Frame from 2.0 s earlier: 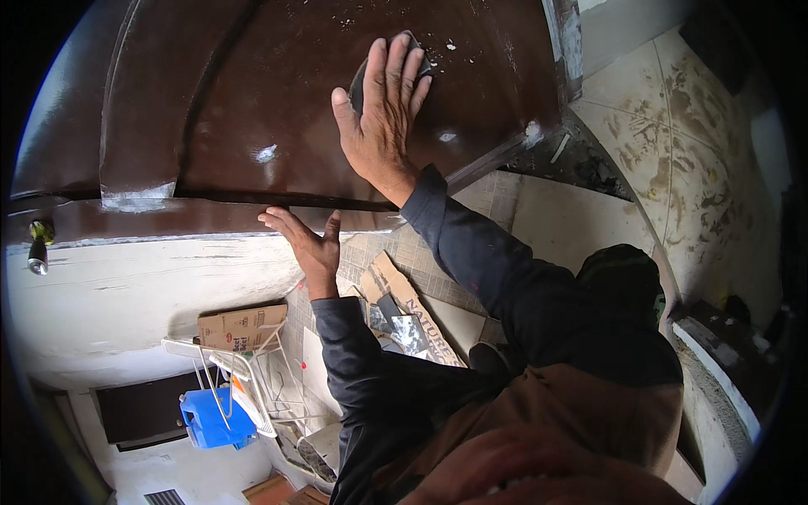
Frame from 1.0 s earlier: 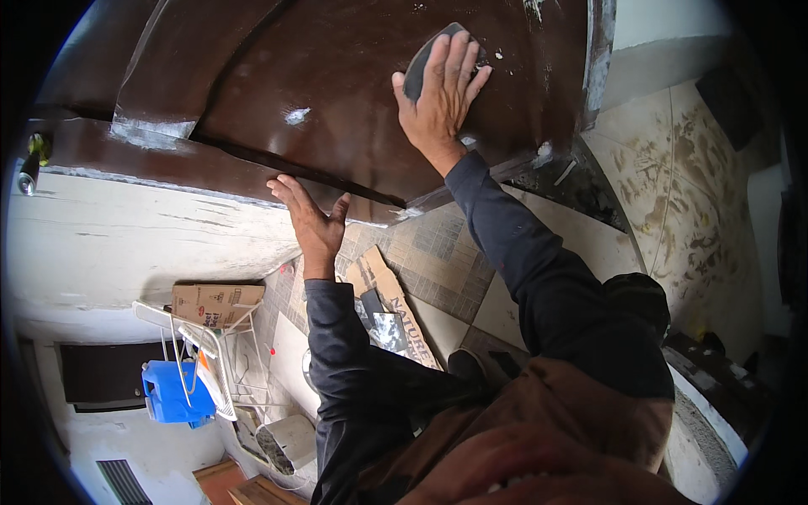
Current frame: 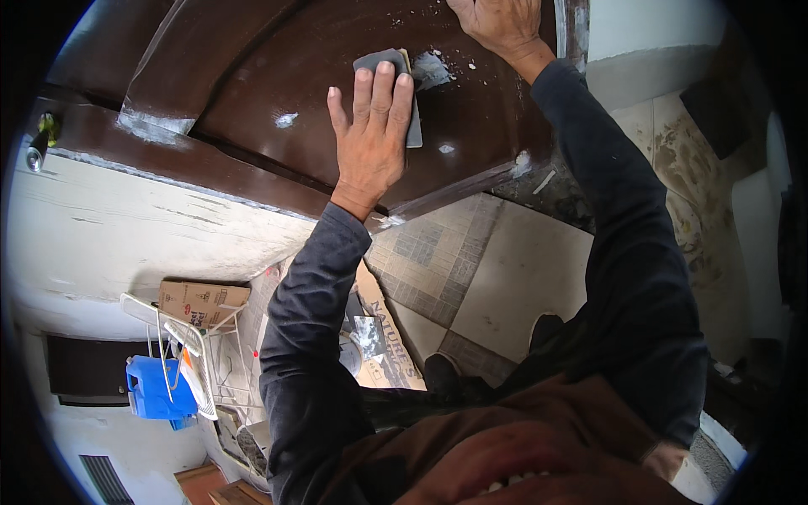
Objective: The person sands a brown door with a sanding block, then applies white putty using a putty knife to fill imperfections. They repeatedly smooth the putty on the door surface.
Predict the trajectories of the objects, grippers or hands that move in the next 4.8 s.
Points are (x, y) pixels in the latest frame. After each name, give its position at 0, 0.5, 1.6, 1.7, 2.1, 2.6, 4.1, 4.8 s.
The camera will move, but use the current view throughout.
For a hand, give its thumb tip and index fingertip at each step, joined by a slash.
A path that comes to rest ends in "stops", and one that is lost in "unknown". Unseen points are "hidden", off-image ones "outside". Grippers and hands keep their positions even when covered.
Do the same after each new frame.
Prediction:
dark gray sandpaper sanding block: (390, 93) (466, 83) (487, 85) (479, 70) (496, 94) (467, 66) (424, 339) (428, 109)
left hand: (405, 123)/(404, 78) (469, 104)/(489, 72) (474, 98)/(502, 71) (473, 88)/(498, 58) (485, 99)/(513, 72) (464, 94)/(488, 66) (430, 356)/(434, 326) (420, 137)/(442, 102)
right hand: outside outside outside outside outside outside (427, 120)/(406, 93) outside

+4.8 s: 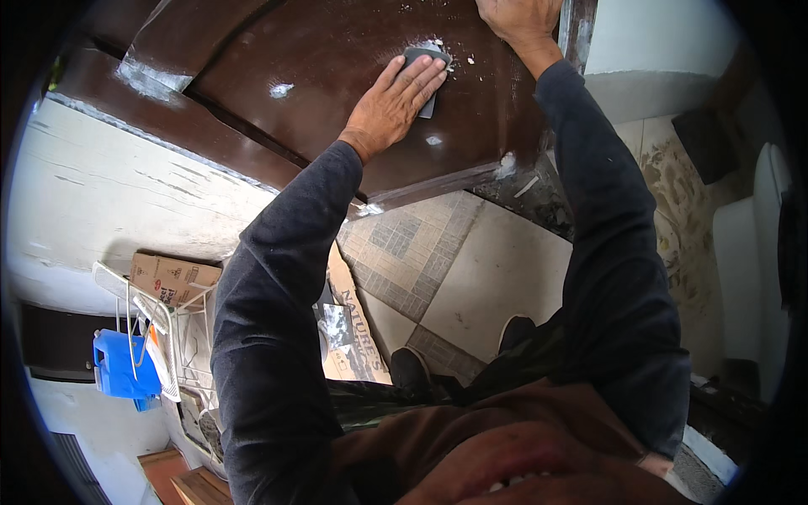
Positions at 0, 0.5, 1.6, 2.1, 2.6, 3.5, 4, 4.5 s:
dark gray sandpaper sanding block: (425, 76) (458, 71) (453, 73) (453, 90) (423, 283) (322, 354) (352, 307) (453, 65)
left hand: (414, 102)/(440, 70) (449, 85)/(487, 64) (456, 90)/(489, 63) (452, 106)/(482, 80) (435, 293)/(441, 264) (298, 378)/(300, 342) (337, 339)/(348, 293) (473, 100)/(496, 79)
right hand: outside (521, 0)/outside outside outside (412, 86)/(411, 44) (327, 167)/(294, 154) (403, 15)/outside outside

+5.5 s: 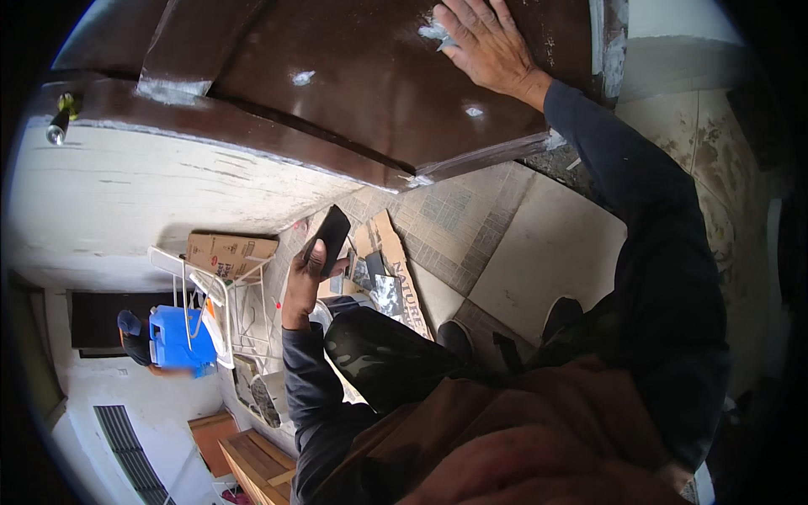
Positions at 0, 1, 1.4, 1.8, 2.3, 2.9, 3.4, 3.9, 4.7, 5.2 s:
dark gray sandpaper sanding block: (328, 239) (397, 298) (399, 303) (387, 258) (380, 260) stops
round metal can lid: hidden (312, 325) (278, 356) (336, 361) (378, 351) stops
putty-stained rectangular metal scraper: (389, 295) (389, 295) (384, 296) (399, 282) (414, 266) (411, 265) (390, 279) (378, 287) (392, 247) (384, 251)
putty-stained rectangular metal scraper: (367, 313) (367, 313) (367, 313) (367, 313) (368, 307) (365, 306) (354, 302) (342, 300) (356, 298) (341, 298)
left hand: (322, 238)/(327, 230) (277, 348)/(282, 350) (258, 374)/(257, 375) (318, 374)/(314, 374) (337, 335)/(332, 342) (333, 335)/(332, 340) (312, 327)/(318, 330) (310, 308)/(324, 302) (302, 322)/(308, 320) (296, 327)/(299, 323)
right hand: (451, 54)/(432, 17) (329, 324)/(329, 310) (324, 331)/(325, 327) (320, 309)/(325, 311) (334, 306)/(338, 302) (337, 309)/(339, 298) (312, 312)/(317, 316) (312, 292)/(315, 295) (315, 296)/(316, 293) (305, 311)/(303, 301)

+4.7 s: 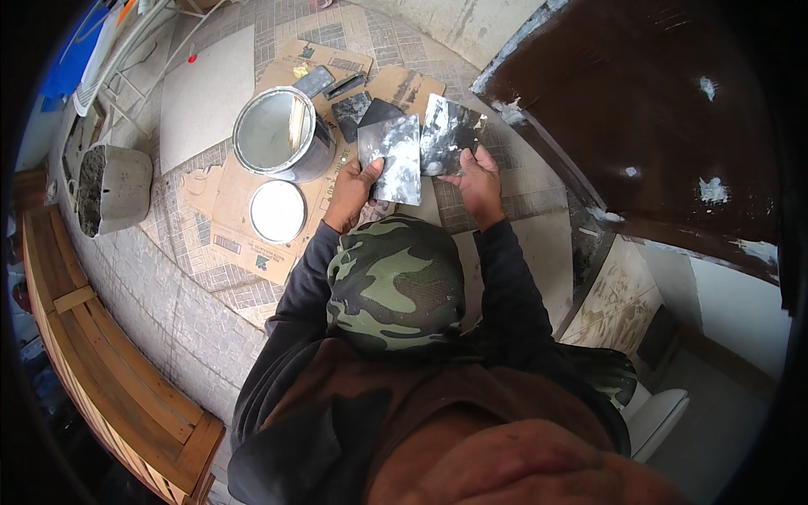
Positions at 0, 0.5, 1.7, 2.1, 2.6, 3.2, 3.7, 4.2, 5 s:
putty-stained rectangular metal scraper: (452, 136) (431, 136) (387, 164) (347, 156) (240, 162) (232, 193) (228, 203) (230, 205) (322, 177)
putty-stained rectangular metal scraper: (390, 159) (350, 145) (346, 149) (266, 219) (165, 264) (121, 245) (147, 236) (146, 215) (270, 156)
wooden stirring stick: (297, 121) (297, 121) (297, 121) (297, 121) (295, 139) (284, 144) (272, 139) (265, 152) hidden
left hand: (376, 159)/(380, 161) (353, 159)/(356, 153) (357, 187)/(357, 162) (281, 230)/(275, 221) (184, 270)/(190, 252) (146, 247)/(147, 220) (164, 239)/(171, 215) (160, 221)/(166, 197) (257, 164)/(271, 138)
right hand: (465, 151)/(457, 143) (434, 158)/(435, 133) (391, 164)/(391, 166) (357, 148)/(358, 140) (210, 121)/(215, 118) (186, 163)/(185, 158) (178, 171)/(177, 167) (186, 171)/(190, 168) (321, 125)/(319, 118)

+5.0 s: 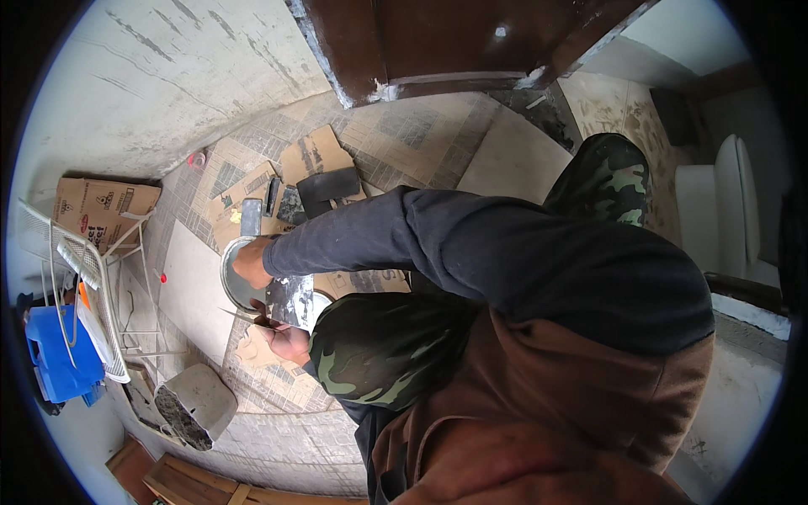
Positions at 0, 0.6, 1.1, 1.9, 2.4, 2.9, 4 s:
putty-stained rectangular metal scraper: (292, 300) (298, 302) (270, 347) (280, 441) (286, 320) (283, 342) (225, 397)
putty-stained rectangular metal scraper: (252, 321) (253, 327) (238, 401) (223, 416) (228, 418) (223, 402) (206, 391)
wooden stirring stick: hidden hidden (248, 316) (231, 382) (259, 325) (259, 325) hidden
left hand: (256, 325)/(249, 305) (263, 328)/(258, 318) (236, 411)/(231, 406) (228, 414)/(226, 409) (224, 429)/(223, 424) (216, 414)/(216, 406) (203, 400)/(199, 392)
right hand: (260, 279)/(257, 273) (264, 288)/(260, 280) (224, 345)/(222, 331) (221, 432)/(216, 418) (252, 311)/(260, 322) (277, 336)/(271, 328) (215, 377)/(214, 390)

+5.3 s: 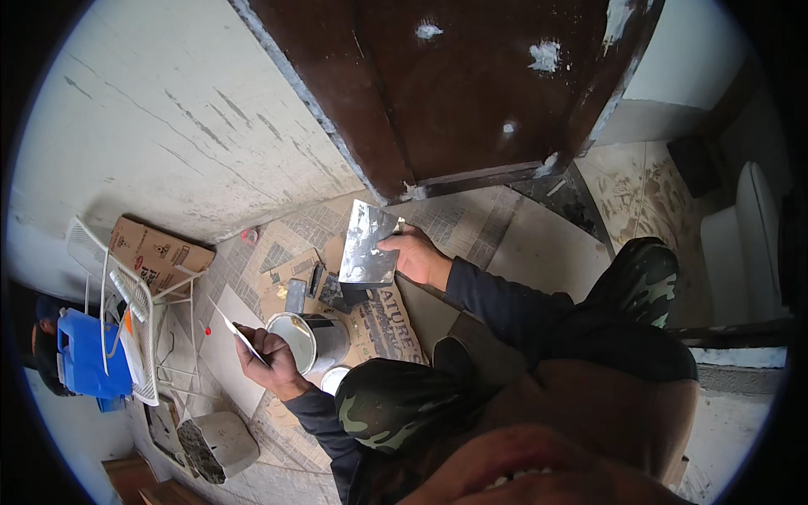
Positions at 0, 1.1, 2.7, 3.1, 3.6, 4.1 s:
putty-stained rectangular metal scraper: (370, 244) (407, 219) (617, 74) (593, 75) (592, 68) (626, 83)
putty-stained rectangular metal scraper: (239, 333) (326, 227) (396, 7) (395, 14) (401, 10) (409, 7)
left hand: (232, 337)/(234, 331) (309, 228)/(312, 223) outside outside outside outside
right hand: (380, 243)/(372, 232) (420, 223)/(400, 231) (606, 93)/(618, 79) (590, 89)/(602, 68) (583, 83)/(601, 64) (615, 86)/(626, 79)

